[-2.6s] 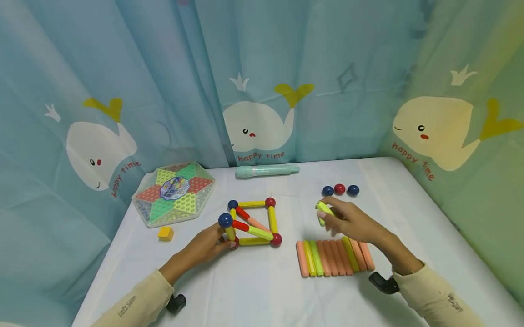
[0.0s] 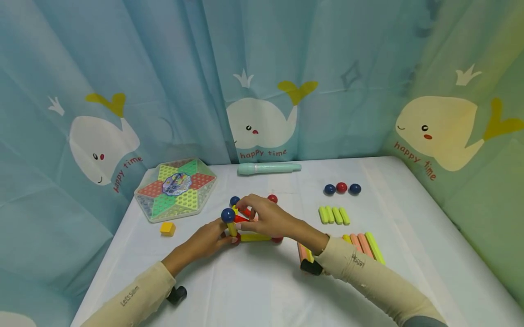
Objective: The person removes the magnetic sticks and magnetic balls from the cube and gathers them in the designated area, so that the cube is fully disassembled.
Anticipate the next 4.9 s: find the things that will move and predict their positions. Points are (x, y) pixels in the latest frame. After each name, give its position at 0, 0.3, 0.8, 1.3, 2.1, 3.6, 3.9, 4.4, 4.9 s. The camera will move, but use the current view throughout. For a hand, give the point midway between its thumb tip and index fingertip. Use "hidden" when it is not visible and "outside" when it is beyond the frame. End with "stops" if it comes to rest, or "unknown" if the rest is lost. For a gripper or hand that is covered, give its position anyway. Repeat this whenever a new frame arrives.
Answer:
blue magnetic ball: (228, 215) (228, 215) (227, 215) (227, 214) (232, 211) (311, 193) (347, 192) (374, 190) (368, 189)
short red magnetic stick: (241, 219) (238, 218) hidden hidden hidden (326, 195) (360, 193) (385, 191) (380, 191)
right hand: (246, 218) (233, 219) (233, 220) (233, 220) (237, 216) (318, 197) (352, 194) (379, 191) (375, 190)

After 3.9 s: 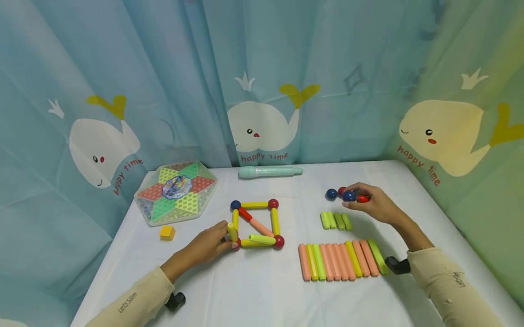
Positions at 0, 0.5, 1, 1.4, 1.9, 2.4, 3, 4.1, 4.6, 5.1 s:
blue magnetic ball: (349, 196) (376, 195) (371, 194) stops
short red magnetic stick: (363, 198) (388, 196) (383, 196) (392, 195) (378, 212) (360, 224) (356, 221) hidden (353, 221) (353, 221)
right hand: (355, 199) (382, 196) (378, 195) (388, 189) (381, 206) (362, 217) (360, 225) (331, 215) (274, 248) (275, 244)

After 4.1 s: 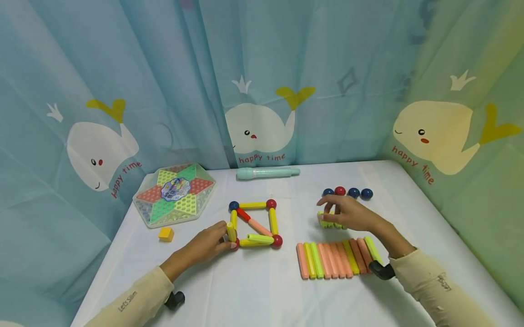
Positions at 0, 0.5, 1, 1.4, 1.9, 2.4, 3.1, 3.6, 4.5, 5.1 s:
long lime green magnetic stick: (260, 238) (261, 240) (258, 237) (269, 223) (331, 221) (382, 241) (385, 254) (380, 254) stops
right hand: (327, 214) (273, 247) (273, 243) (281, 230) (337, 223) (383, 235) (387, 243) (387, 240) (258, 230) (239, 239)

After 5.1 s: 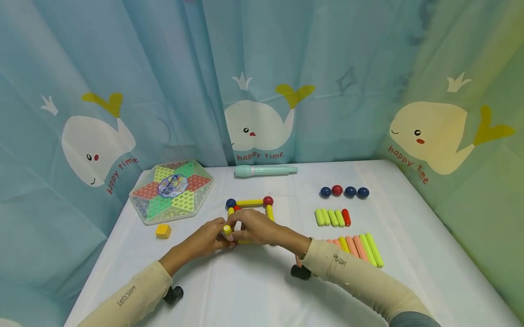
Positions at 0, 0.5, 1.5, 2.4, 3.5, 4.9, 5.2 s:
long yellow magnetic stick: (228, 233) (235, 220) (375, 235) (386, 250) (385, 243) stops
square magnetic stick and ball frame: (250, 213) (250, 223) (252, 221) (252, 221) (251, 221) (247, 229) (252, 231)
red magnetic ball: (274, 238) (274, 238) (274, 238) (274, 238) (274, 238) (276, 225) (278, 218)
long yellow magnetic stick: (253, 239) (253, 239) (253, 239) (253, 239) (253, 239) (262, 241) (273, 237)
left hand: (242, 242) (243, 242) (245, 243) (245, 243) (243, 214) (238, 230) (243, 238)
right hand: (237, 236) (244, 224) (374, 226) (391, 243) (368, 230) (285, 227) (287, 220)

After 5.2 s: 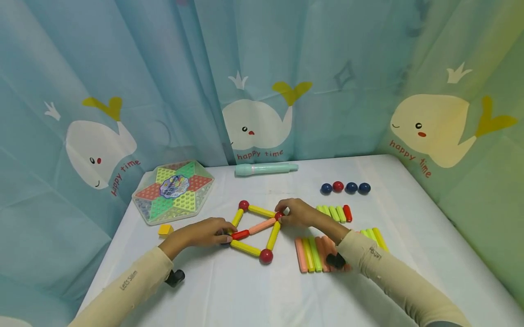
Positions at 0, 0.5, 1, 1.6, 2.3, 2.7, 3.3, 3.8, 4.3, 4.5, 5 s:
red magnetic ball: (278, 216) (279, 214) (278, 214) (276, 214) (275, 214) (276, 213) (297, 196) (374, 185) stops
left hand: (244, 237) (248, 222) (257, 214) (256, 216) (256, 217) (256, 216) (253, 217) (247, 217) stops
right hand: (287, 217) (286, 217) (284, 218) (282, 218) (281, 215) (281, 218) (303, 199) (379, 186) (385, 188) stops

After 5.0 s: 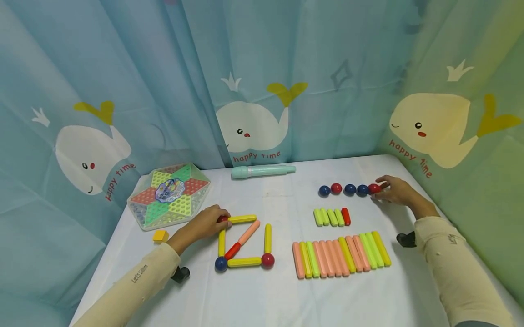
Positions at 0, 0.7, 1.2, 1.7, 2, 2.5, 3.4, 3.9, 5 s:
long yellow magnetic stick: (268, 238) (268, 238) (268, 238) (264, 238) (263, 237) (262, 233) (330, 218) (398, 237) (390, 256)
right hand: (385, 189) (364, 197) (287, 241) (276, 249) (275, 246) (275, 242) (344, 229) (414, 247) (380, 238)

